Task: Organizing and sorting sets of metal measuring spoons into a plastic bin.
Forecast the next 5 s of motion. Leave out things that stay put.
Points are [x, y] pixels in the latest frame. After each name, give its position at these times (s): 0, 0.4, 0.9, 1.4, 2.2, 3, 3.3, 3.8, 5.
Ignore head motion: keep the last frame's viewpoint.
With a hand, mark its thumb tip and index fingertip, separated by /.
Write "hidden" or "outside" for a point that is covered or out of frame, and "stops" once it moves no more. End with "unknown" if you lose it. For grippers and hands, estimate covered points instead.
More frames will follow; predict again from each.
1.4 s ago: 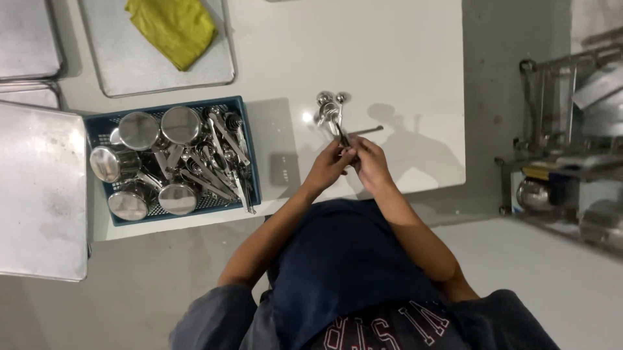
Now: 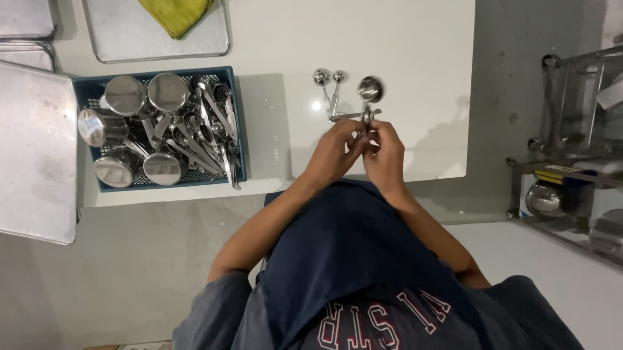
metal measuring spoon set: [367, 107] [367, 113] [359, 108] [358, 108] [326, 112] [196, 163] [188, 144] hidden hidden
left hand: [365, 141]/[364, 130] [360, 137]/[350, 127] [355, 126]/[351, 116] [353, 129]/[349, 110] [323, 145]/[323, 130] [196, 168]/[200, 170] [188, 143]/[189, 144] [211, 133]/[185, 108] [272, 150]/[261, 125]
right hand: [367, 141]/[368, 126] [368, 130]/[367, 115] [359, 140]/[352, 124] [358, 141]/[348, 125] [334, 127]/[322, 125] [216, 182]/[202, 158] [206, 177]/[196, 144] [233, 151]/[227, 126] [319, 123]/[331, 102]

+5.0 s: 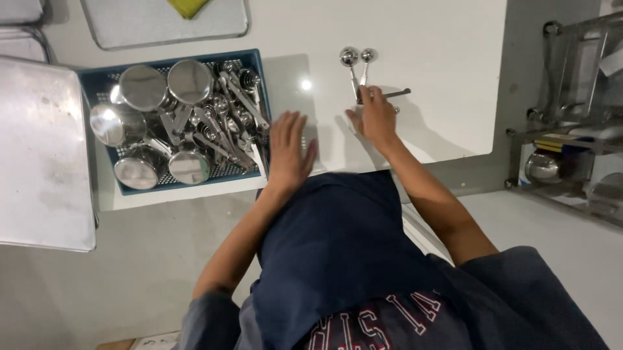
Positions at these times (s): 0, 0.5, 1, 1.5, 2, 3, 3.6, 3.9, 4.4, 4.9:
metal measuring spoon set: [361, 85] [372, 79] [406, 82] [437, 125] [390, 108] [401, 99] [358, 121] [315, 141] [245, 139] hidden
left hand: [313, 142]/[302, 116] [369, 142]/[366, 149] [394, 106]/[400, 103] [396, 104]/[398, 106] [397, 115]/[399, 111] [415, 115]/[403, 107] [368, 132]/[365, 131] [319, 161]/[314, 155] [233, 163]/[231, 151] [239, 124]/[251, 111]
right hand: [351, 108]/[364, 86] [387, 80]/[383, 92] [418, 105]/[415, 100] [463, 115]/[445, 121] [407, 116]/[400, 110] [406, 124]/[393, 113] [370, 145]/[362, 139] [320, 146]/[314, 123] [253, 138]/[248, 130] [279, 163]/[277, 148]

